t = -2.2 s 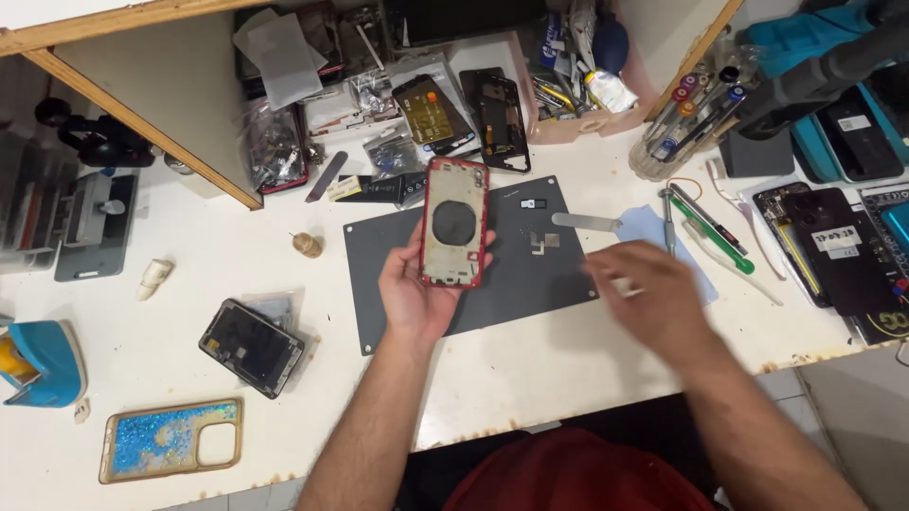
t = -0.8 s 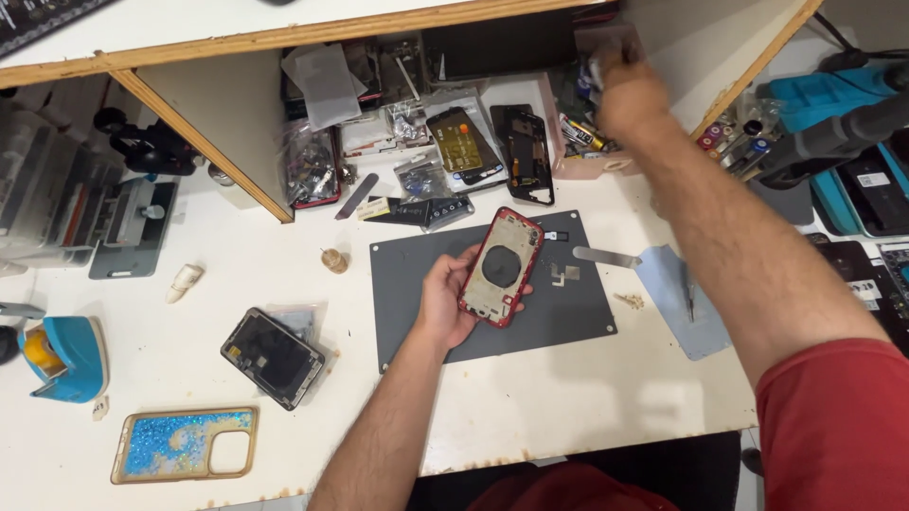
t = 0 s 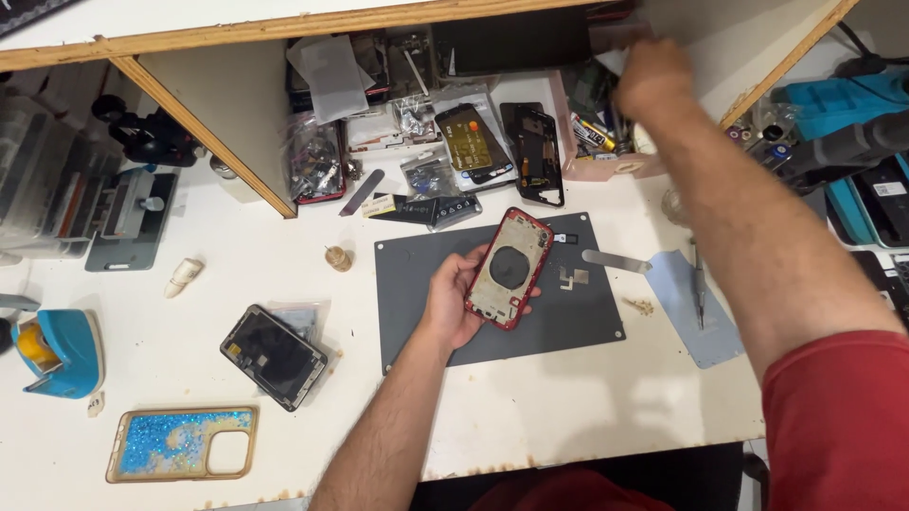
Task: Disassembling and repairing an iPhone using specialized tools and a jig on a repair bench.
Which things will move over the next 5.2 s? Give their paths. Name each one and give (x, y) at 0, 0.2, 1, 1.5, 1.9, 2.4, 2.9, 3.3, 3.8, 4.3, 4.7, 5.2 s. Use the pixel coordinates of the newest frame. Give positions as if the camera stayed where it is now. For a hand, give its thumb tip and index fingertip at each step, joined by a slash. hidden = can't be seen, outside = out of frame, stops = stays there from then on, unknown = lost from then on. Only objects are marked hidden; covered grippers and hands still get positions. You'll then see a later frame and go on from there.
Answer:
blue rubber air blower: (659, 96) (659, 96) hidden hidden (656, 27) (642, 111) (577, 166) (554, 171) (517, 179) (566, 188) (531, 170) (531, 237)
white B-7000 glue tube: (614, 61) (632, 47) (605, 74) stops
left hand: (479, 259)/(513, 244) (481, 259)/(516, 246) (480, 257)/(514, 244) (480, 257)/(516, 244) (485, 249)/(520, 243) (475, 247)/(506, 228) (473, 241)/(516, 237) (477, 238)/(516, 238) (479, 240)/(515, 237) (473, 238)/(513, 237) stops
right hand: (630, 91)/(638, 66) (661, 54)/(672, 30) (639, 88)/(659, 83) (635, 104)/(646, 82) (633, 43)/(674, 31) (657, 90)/(647, 70) (557, 129)/(572, 127) (536, 130)/(546, 130) (495, 141)/(503, 144) (545, 156)/(556, 149) (515, 128)/(524, 126) (496, 232)/(499, 224)

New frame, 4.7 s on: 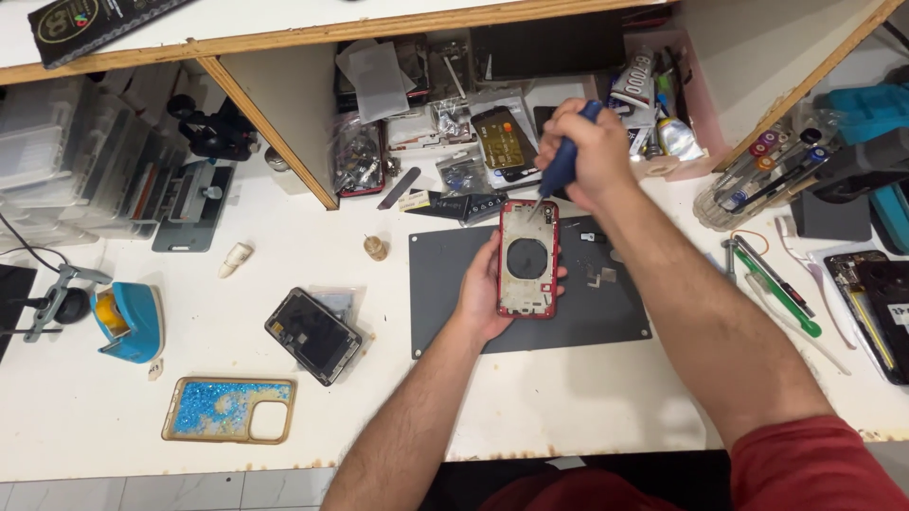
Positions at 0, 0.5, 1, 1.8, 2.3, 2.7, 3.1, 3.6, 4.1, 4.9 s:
blue rubber air blower: (562, 163) (560, 225) (561, 205) (560, 203) (581, 175) (566, 206) (593, 182) (592, 191) (661, 64) (687, 89)
right hand: (548, 126)/(557, 124) (526, 222)/(530, 214) (538, 171)/(549, 176) (526, 166)/(541, 184) (552, 140)/(562, 154) (535, 170)/(548, 183) (571, 140)/(583, 151) (561, 154)/(570, 164) (627, 91)/(646, 47) (630, 156)/(653, 140)

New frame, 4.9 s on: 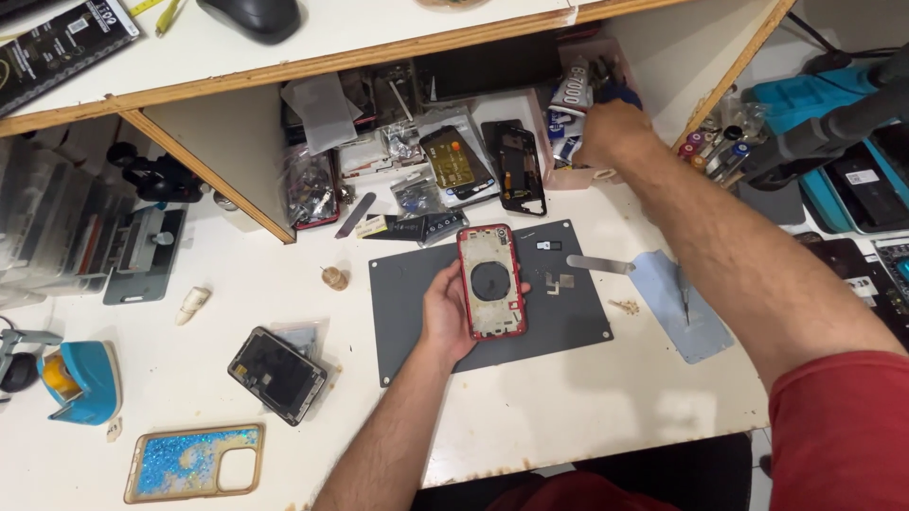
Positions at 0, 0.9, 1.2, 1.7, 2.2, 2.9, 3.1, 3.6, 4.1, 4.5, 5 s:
white B-7000 glue tube: (572, 89) (572, 89) (574, 81) (582, 83) (609, 74) (626, 65) stops
right hand: (576, 163)/(596, 146) (609, 127)/(610, 107) (567, 153)/(551, 106) (612, 96)/(619, 98) (579, 143)/(590, 146) (563, 109)/(589, 107) (548, 129)/(561, 120) (567, 106)/(598, 118) (560, 145)/(560, 133) (565, 163)/(585, 150) (571, 144)/(595, 122)

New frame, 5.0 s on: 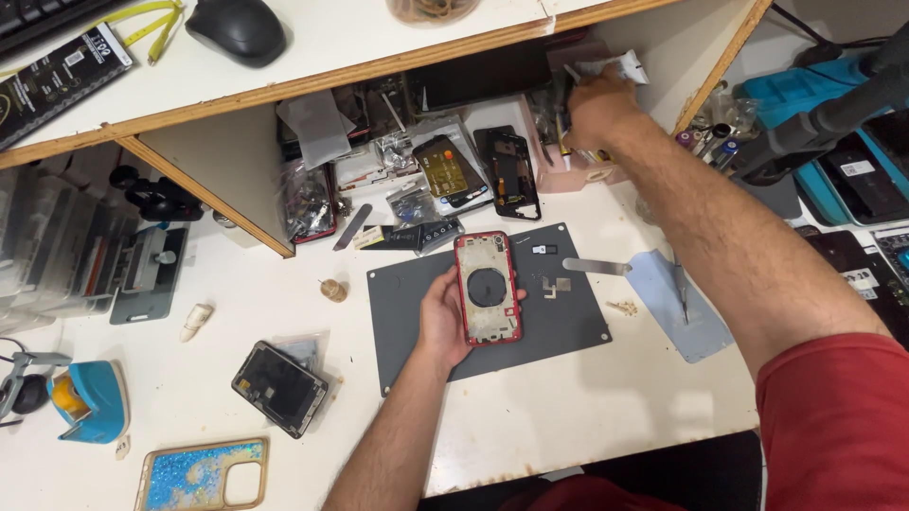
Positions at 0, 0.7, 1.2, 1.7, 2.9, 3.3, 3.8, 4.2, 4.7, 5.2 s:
blue rubber air blower: hidden hidden hidden (590, 94) (576, 94) (560, 143) stops
white B-7000 glue tube: (618, 67) (618, 67) (618, 67) (618, 67) hidden (597, 97) (586, 84) stops
right hand: (562, 147)/(585, 124) (597, 129)/(616, 118) (606, 110)/(610, 112) (599, 129)/(601, 124) (579, 126)/(597, 100) (580, 74)/(625, 58) (599, 127)/(612, 84) (596, 137)/(606, 129) (589, 136)/(605, 124) (587, 134)/(611, 130)

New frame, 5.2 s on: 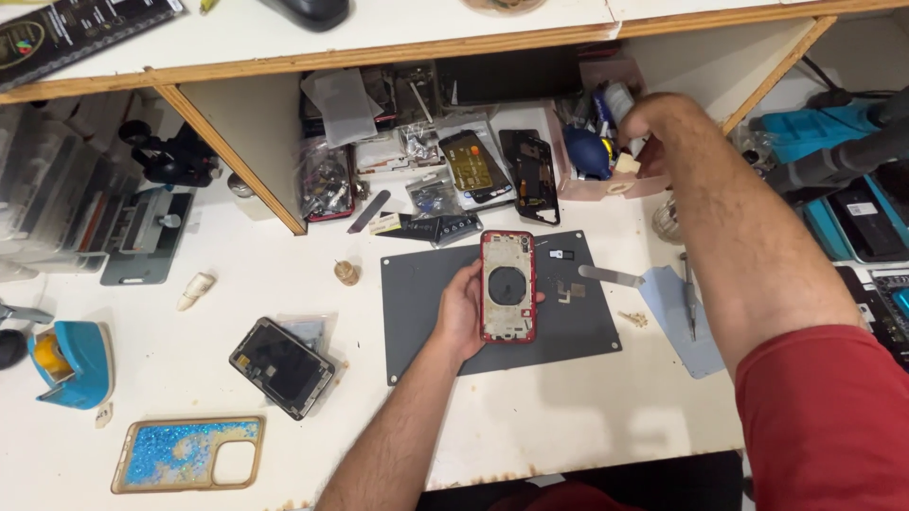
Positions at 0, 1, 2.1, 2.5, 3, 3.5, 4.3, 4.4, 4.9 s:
white B-7000 glue tube: (618, 101) (649, 58) (602, 103) stops
metal scalpel: hidden hidden hidden hidden hidden hidden (636, 105) (645, 102) (671, 140)
right hand: (617, 145)/(639, 144) (652, 98)/(660, 93) (622, 121)/(632, 115) (621, 109)/(621, 117) (627, 112)/(631, 105) (629, 124)/(635, 98) (651, 101)/(663, 96) (643, 96)/(680, 84) (720, 74)/(715, 63)

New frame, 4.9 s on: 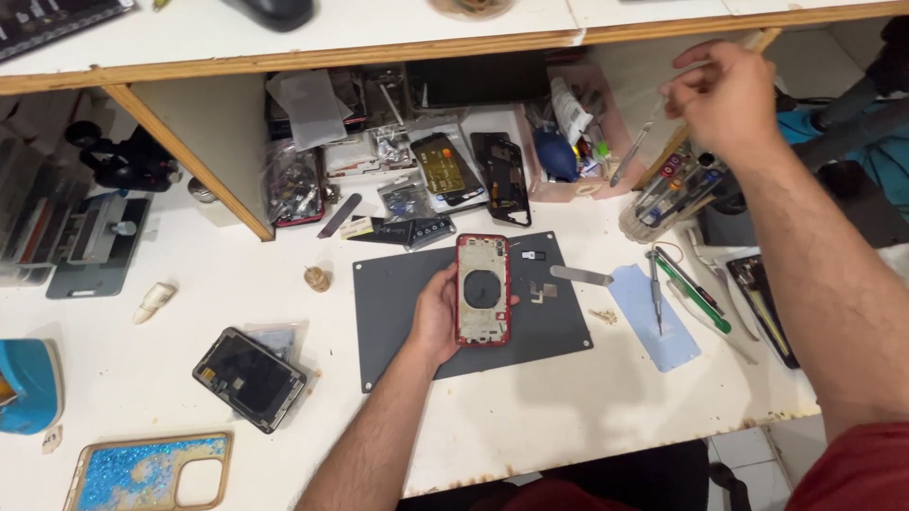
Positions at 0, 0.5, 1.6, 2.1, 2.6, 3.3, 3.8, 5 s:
red iPhone housing: (483, 290) (481, 289) (467, 282) (472, 282) (470, 299) (465, 302) (471, 304) (478, 308)
metal scalpel: (635, 148) (623, 153) (596, 211) (573, 265) (535, 308) (534, 309) (531, 314) (519, 313)
left hand: (457, 267)/(493, 256) (456, 267)/(492, 258) (432, 266)/(475, 252) (446, 269)/(466, 251) (452, 283)/(453, 273) (448, 298)/(434, 289) (454, 311)/(434, 290) (461, 331)/(451, 292)
right hand: (679, 85)/(673, 74) (635, 119)/(642, 104) (595, 206)/(597, 194) (582, 271)/(575, 271) (542, 320)/(536, 298) (542, 321)/(543, 309) (543, 326)/(542, 311) (538, 331)/(529, 311)

